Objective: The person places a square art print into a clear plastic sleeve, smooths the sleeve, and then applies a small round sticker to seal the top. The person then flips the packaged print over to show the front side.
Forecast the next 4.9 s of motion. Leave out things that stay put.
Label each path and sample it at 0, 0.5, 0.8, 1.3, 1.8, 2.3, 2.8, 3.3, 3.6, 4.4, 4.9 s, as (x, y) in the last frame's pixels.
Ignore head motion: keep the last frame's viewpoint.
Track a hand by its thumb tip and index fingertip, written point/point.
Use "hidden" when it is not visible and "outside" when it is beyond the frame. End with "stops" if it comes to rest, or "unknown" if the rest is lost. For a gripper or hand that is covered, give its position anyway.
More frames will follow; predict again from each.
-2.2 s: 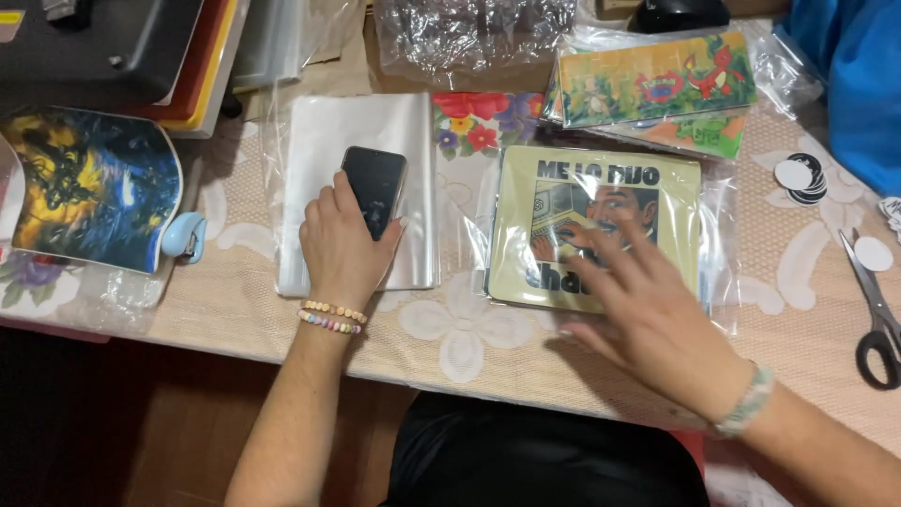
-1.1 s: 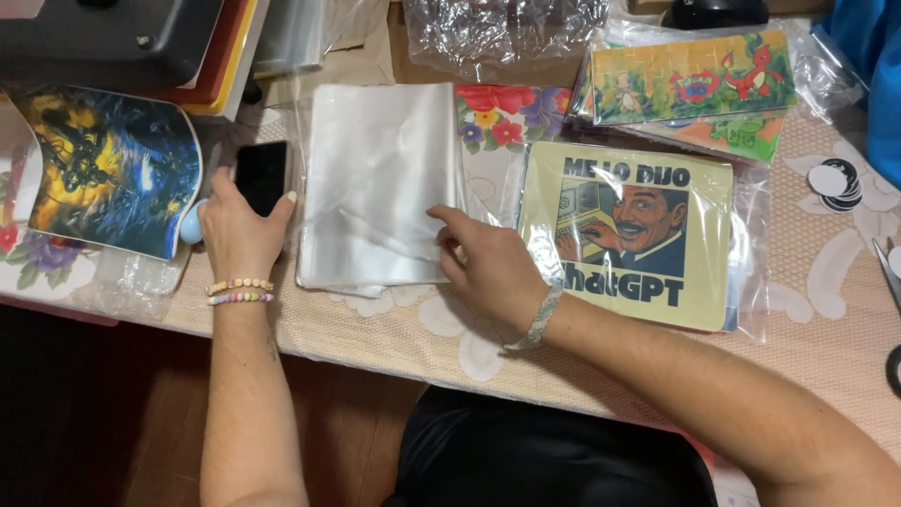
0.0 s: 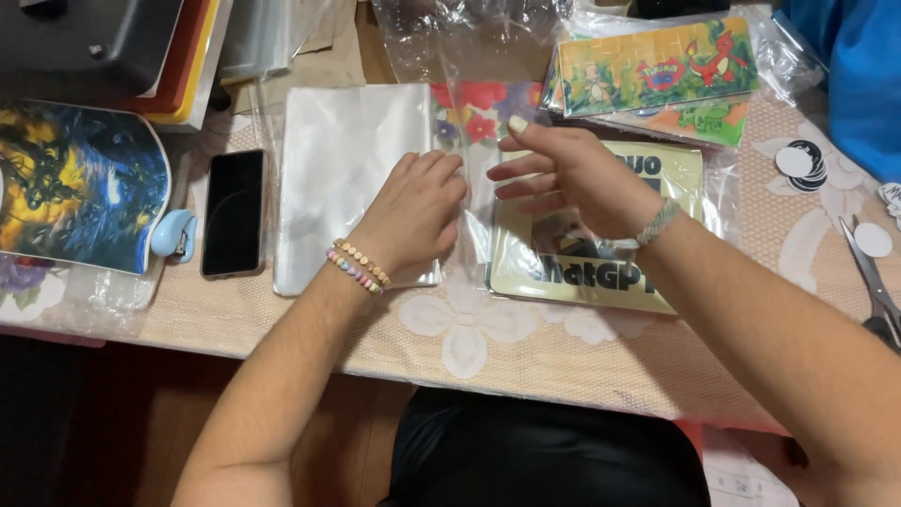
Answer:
large clear plastic sleeve: (429, 176) (478, 195) (565, 215) (716, 292) (661, 276) (672, 268) (627, 268) (608, 256) stops
small clear plastic sleeve: hidden hidden hidden hidden hidden hidden (594, 231) (561, 229) (351, 201) (348, 190) (353, 188)
left hand: (451, 225)/(453, 200) (428, 217)/(438, 182) (422, 215)/(436, 175) (466, 204)/(460, 155) (605, 288)/(615, 239) (506, 243)/(470, 173) (548, 298)/(569, 277) (499, 279)/(504, 253) (277, 240)/(280, 220) (364, 256)/(354, 246) (259, 187)/(217, 171)
right hand: (504, 137)/(497, 154) (558, 189)/(549, 206) (689, 191)/(665, 201) (883, 291)/(854, 257) (842, 271)/(830, 264) (848, 225)/(872, 179) (656, 271)/(641, 212) (587, 191)/(584, 184) (363, 144)/(363, 151) (333, 181)/(271, 145) (359, 225)/(324, 215)

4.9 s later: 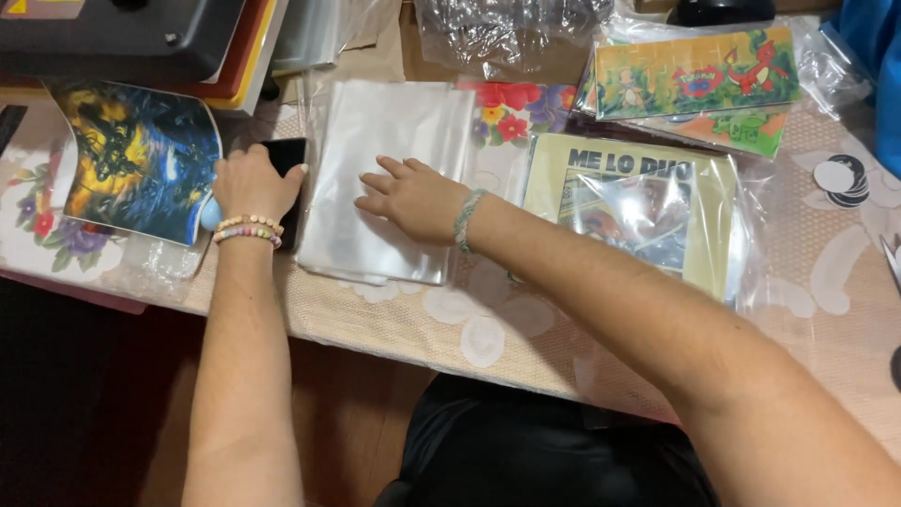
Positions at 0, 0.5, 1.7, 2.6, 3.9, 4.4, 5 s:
black smartphone: (276, 183) (284, 166) (351, 181) stops
blue and yellow art print: (138, 162) (138, 162) (138, 162) (138, 162) hidden outside outside
left hand: (303, 176)/(266, 159) (315, 164)/(266, 119) (597, 397)/(628, 366) (471, 64)/(523, 12) unknown
right hand: (393, 216)/(361, 205) (385, 213)/(354, 208) (752, 273)/(805, 218) (582, 256)/(571, 209) (817, 239)/(778, 179) outside outside

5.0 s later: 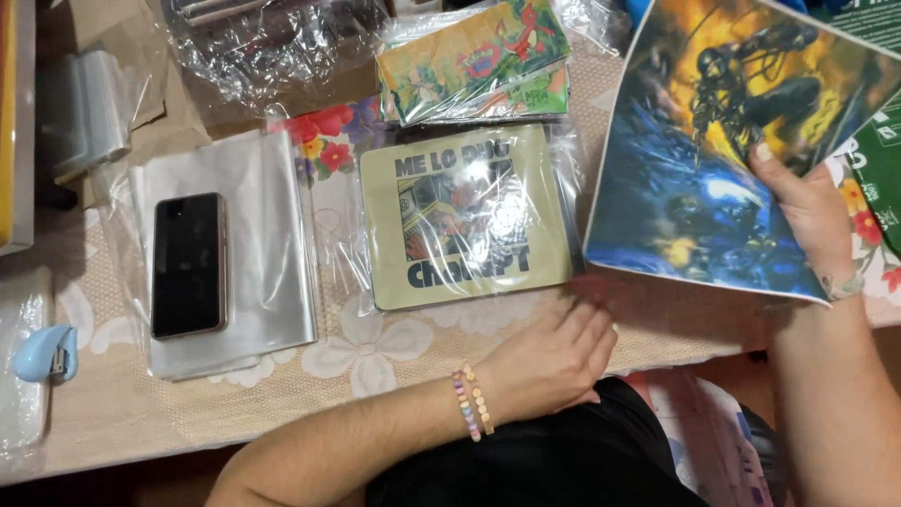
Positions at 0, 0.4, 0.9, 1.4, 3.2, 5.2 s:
blue and yellow art print: (732, 152) (686, 218) (688, 210) (639, 211) outside (602, 230)
large clear plastic sleeve: (486, 253) (483, 255) (486, 259) hidden (503, 253) (343, 88)
left hand: (603, 386)/(612, 324) (567, 357)/(551, 372) (524, 343)/(515, 345) (518, 190)/(534, 143) (664, 218)/(656, 218) unknown
right hand: (756, 147)/(762, 130) (731, 205)/(735, 182) (740, 209)/(752, 170) (770, 276)/(733, 190) outside (529, 113)/(536, 95)

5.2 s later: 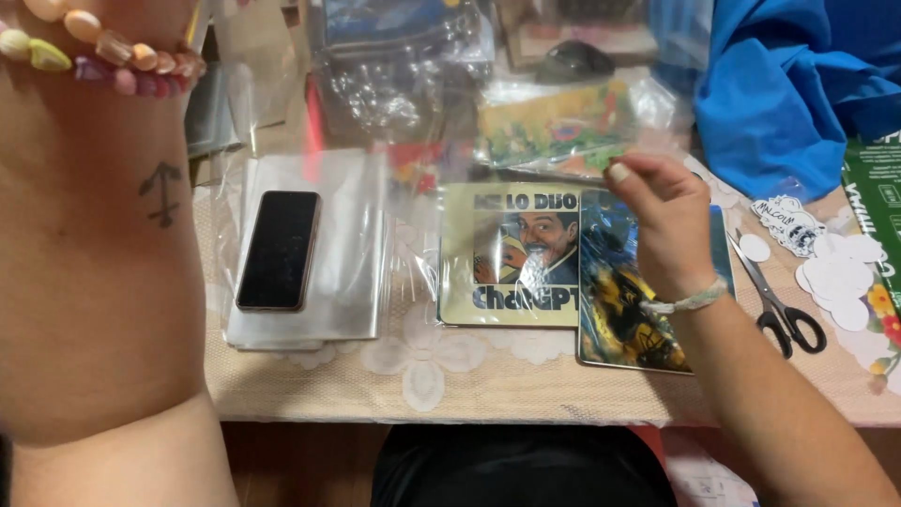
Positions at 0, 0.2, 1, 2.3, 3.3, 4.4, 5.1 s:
large clear plastic sleeve: (450, 127) (467, 163) (479, 268) (440, 278) (504, 271) (615, 129) (528, 279)
right hand: (610, 172)/(616, 159) (697, 148)/(699, 141) (569, 214)/(570, 187) (581, 235)/(582, 209) (557, 226)/(571, 227) (763, 150)/(764, 133) (600, 366)/(594, 351)

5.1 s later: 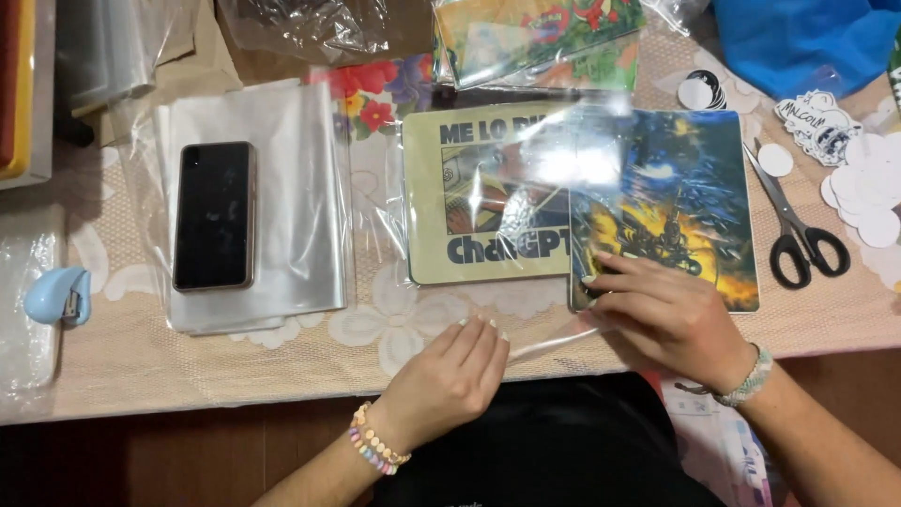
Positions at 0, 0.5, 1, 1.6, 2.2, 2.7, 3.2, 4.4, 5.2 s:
blue and yellow art print: (662, 211) (662, 211) (662, 211) (653, 216) (735, 244) (812, 271) (785, 309) (690, 304) (651, 266)
large clear plastic sleeve: (514, 225) (505, 231) (494, 221) (485, 227) (526, 243) (526, 241) (522, 251) (505, 251) (493, 257)
left hand: (496, 351)/(504, 341) (520, 372)/(513, 362) (472, 340)/(482, 349) (485, 319)/(490, 310) (538, 320)/(554, 313) (586, 293)/(570, 259) (575, 302)/(598, 246) (573, 219)/(609, 197) (548, 171)/(568, 138)
right hand: (601, 318)/(593, 303) (592, 289)/(578, 220) (535, 149)/(521, 106) (656, 173)/(666, 102) unknown

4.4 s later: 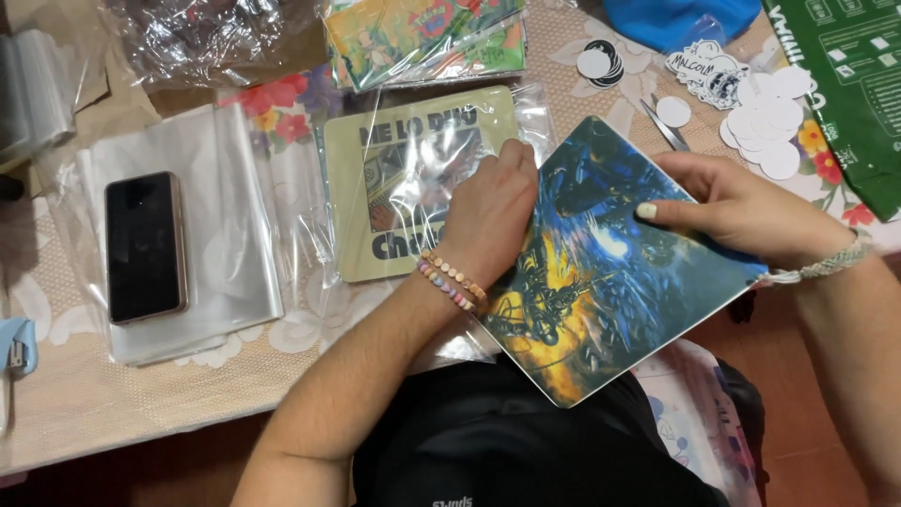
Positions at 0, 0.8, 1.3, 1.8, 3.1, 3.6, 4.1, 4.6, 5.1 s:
blue and yellow art print: (608, 261) (563, 229) (549, 243) (566, 259) (526, 243) (521, 242) (524, 243) (522, 237) (521, 236)
large clear plastic sleeve: (436, 239) (428, 248) (430, 251) (432, 260) (435, 273) stops
stack of round black-and-white stickers: (600, 63) (600, 63) (600, 63) (600, 63) (600, 63) (609, 72) (580, 74) (589, 74) (591, 53)
left hand: (496, 198)/(524, 171) (465, 156)/(477, 122) (459, 138)/(464, 151) (473, 132)/(473, 136) (457, 180)/(481, 142) stops
right hand: (641, 214)/(612, 183) (630, 217)/(623, 154) (601, 257)/(628, 183) (626, 265)/(631, 185) (588, 72)/(615, 36) (601, 93)/(611, 66) (585, 76)/(589, 54) (590, 78)/(598, 47) (607, 52)/(605, 23)

